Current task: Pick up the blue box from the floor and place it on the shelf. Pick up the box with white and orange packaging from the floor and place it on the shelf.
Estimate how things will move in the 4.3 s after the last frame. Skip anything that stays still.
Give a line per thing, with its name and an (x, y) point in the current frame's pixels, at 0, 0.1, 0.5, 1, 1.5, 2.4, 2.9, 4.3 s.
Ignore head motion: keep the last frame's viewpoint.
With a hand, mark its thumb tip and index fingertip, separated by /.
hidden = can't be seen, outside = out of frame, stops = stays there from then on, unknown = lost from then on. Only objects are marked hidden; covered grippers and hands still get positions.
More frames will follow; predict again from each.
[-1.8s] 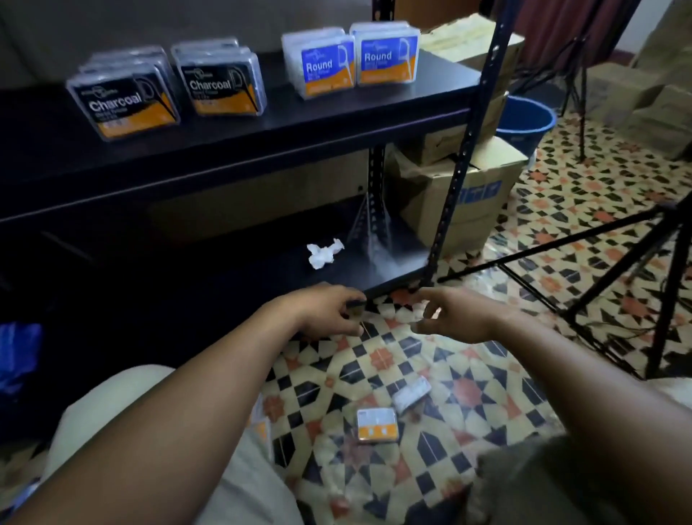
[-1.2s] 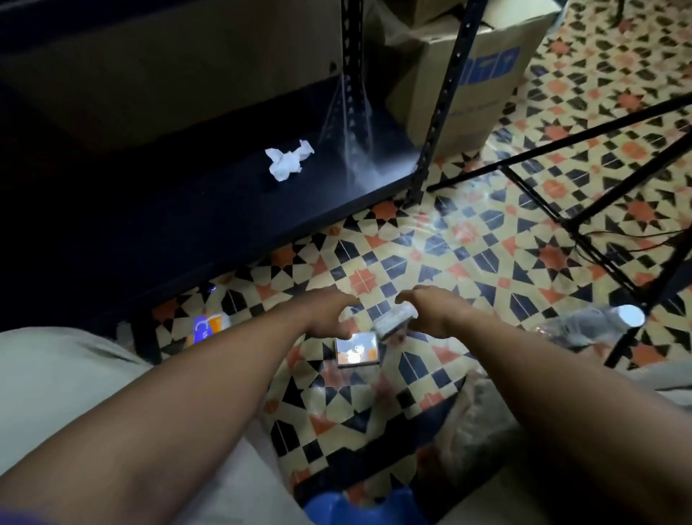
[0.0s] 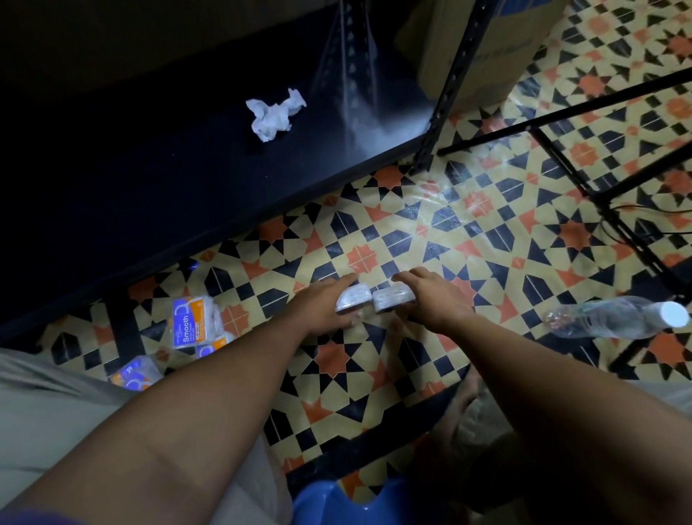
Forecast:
blue and orange Round floss box: (353, 298) (353, 298) (346, 284) (298, 102) hidden outside outside hidden
blue and orange Round floss box: (394, 297) (394, 297) (394, 283) (452, 86) hidden hidden hidden hidden
left hand: (357, 319)/(356, 277) (354, 313)/(358, 275) (338, 298)/(350, 259) (270, 135)/(286, 33) unknown
right hand: (399, 307)/(392, 275) (399, 306)/(391, 280) (399, 294)/(398, 270) (446, 125)/(446, 58) unknown

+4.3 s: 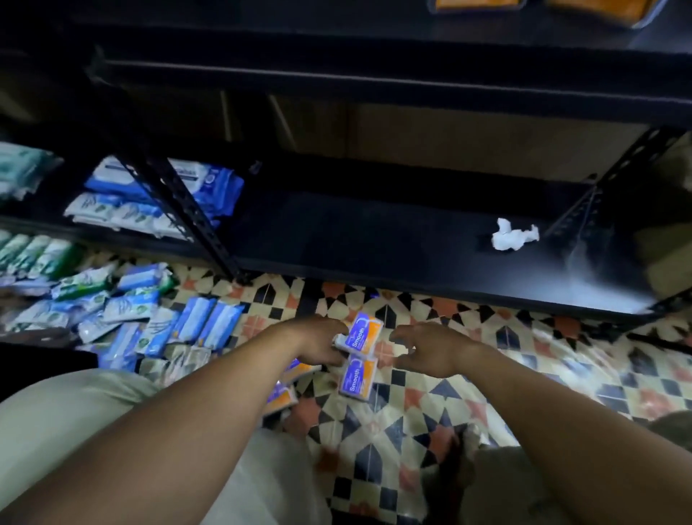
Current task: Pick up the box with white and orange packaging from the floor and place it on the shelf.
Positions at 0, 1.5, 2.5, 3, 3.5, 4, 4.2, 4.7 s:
purple and orange Smooth floss box: (299, 369) (309, 345) (230, 7) outside outside outside outside outside
purple and orange Smooth floss box: (362, 333) (362, 333) (371, 4) outside outside outside outside outside
left hand: (346, 356)/(349, 337) (304, 352)/(309, 315) (217, 30)/outside outside outside outside outside (262, 87)/(254, 47)
right hand: (389, 361)/(387, 339) (365, 341)/(354, 315) outside outside outside outside outside (335, 72)/(344, 19)

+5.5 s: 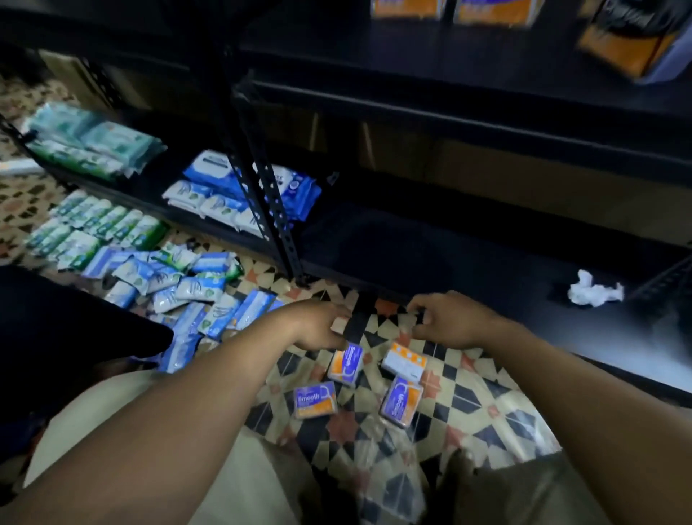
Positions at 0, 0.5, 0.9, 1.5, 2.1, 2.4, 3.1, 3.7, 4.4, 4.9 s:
purple and orange Smooth floss box: (346, 363) (349, 359) (353, 354) (357, 339) (353, 245) (361, 58) outside outside outside outside
Smooth floss box with white and orange back: (404, 362) (402, 357) (399, 358) (406, 342) (454, 259) (532, 41) outside outside outside outside
left hand: (349, 339)/(351, 307) (349, 362)/(339, 336) (361, 370)/(342, 352) (359, 355)/(357, 323) (347, 261)/(350, 197) (349, 103)/outside (401, 19)/outside outside outside (392, 6)/outside
right hand: (409, 328)/(407, 311) (407, 357)/(412, 346) (402, 370)/(408, 344) (409, 357)/(415, 329) (450, 279)/(458, 230) (515, 95)/outside (507, 16)/outside (506, 15)/outside (498, 13)/outside (502, 12)/outside

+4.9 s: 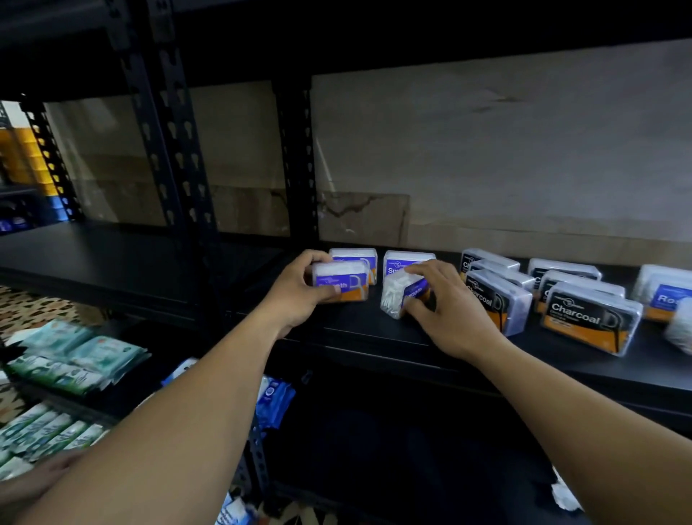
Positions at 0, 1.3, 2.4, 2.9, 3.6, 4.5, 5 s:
purple and orange Smooth floss box: (341, 281) (346, 281) hidden hidden hidden (349, 263) (349, 263)
Smooth floss box with white and orange back: (404, 292) (403, 284) hidden hidden hidden (405, 267) (405, 267)
purple and orange Smooth floss box: outside outside outside outside outside (319, 458) (335, 309)
purple and orange Smooth floss box: outside outside outside outside outside (411, 457) (400, 303)
left hand: (340, 291)/(333, 263) (339, 287)/(313, 239) outside outside outside (313, 472)/(329, 415) (330, 321)/(341, 280)
right hand: (406, 299)/(405, 266) (418, 288)/(428, 252) outside outside outside (408, 488)/(401, 433) (407, 322)/(395, 276)

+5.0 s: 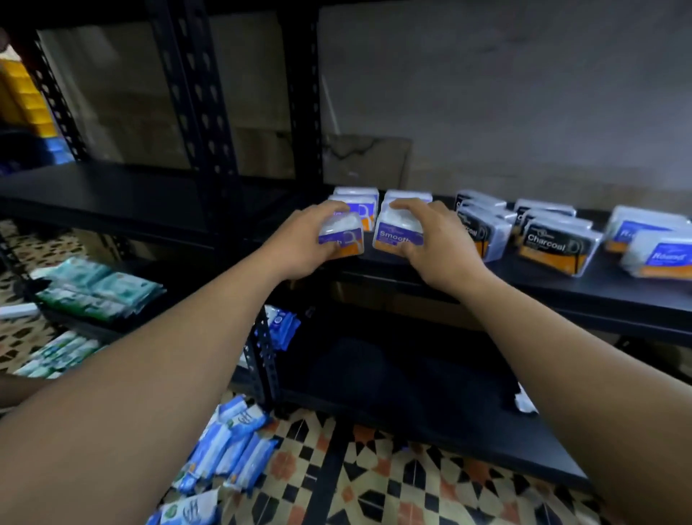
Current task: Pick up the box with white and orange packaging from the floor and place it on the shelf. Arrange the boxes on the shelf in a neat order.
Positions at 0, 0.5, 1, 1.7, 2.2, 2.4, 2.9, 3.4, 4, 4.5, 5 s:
purple and orange Smooth floss box: (356, 192) (356, 192) (356, 192) (356, 192) (356, 192) (356, 192) (356, 192) (356, 192) (368, 195) stops
purple and orange Smooth floss box: (342, 235) (351, 221) stops
left hand: (337, 245)/(347, 210) (351, 239)/(354, 199) (352, 237)/(346, 199) (353, 235)/(347, 200) (354, 231)/(348, 199) (352, 233)/(348, 198) (359, 232)/(348, 182) (352, 238)/(363, 180) (352, 236)/(362, 188) stops
right hand: (402, 246)/(394, 206) (402, 242)/(401, 204) (402, 245)/(425, 203) (405, 269)/(427, 252) (409, 267)/(425, 256) (410, 266)/(425, 257) (412, 260)/(426, 248) (410, 265)/(425, 258) stops

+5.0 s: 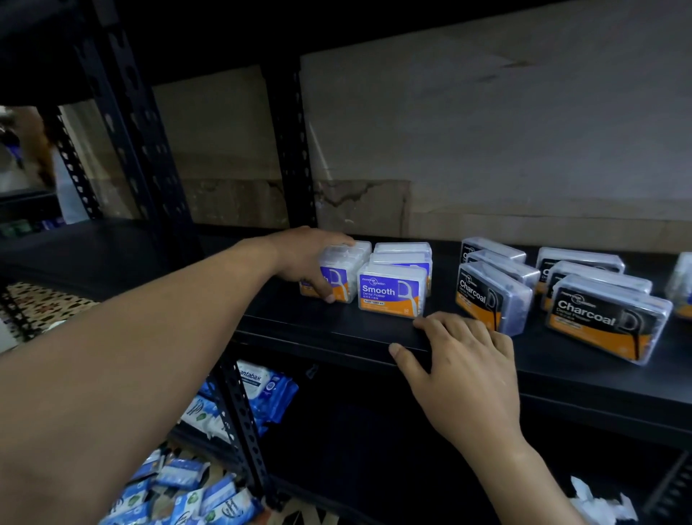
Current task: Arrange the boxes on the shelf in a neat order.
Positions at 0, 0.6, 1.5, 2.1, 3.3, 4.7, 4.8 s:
purple and orange Smooth floss box: (402, 248) (402, 248) (402, 248) (402, 248) (402, 248) (415, 259) (415, 258)
left hand: (332, 303)/(351, 241) (331, 301)/(352, 239) (396, 296)/(402, 250) (405, 294)/(410, 254) (386, 291)/(395, 253) (407, 244)/(412, 241) (407, 245)/(412, 242)
right hand: (398, 345)/(420, 331) (397, 344)/(419, 329) (417, 349)/(432, 326) (422, 352)/(435, 332) (421, 350)/(436, 330) (422, 353)/(438, 338) (422, 354)/(438, 338)

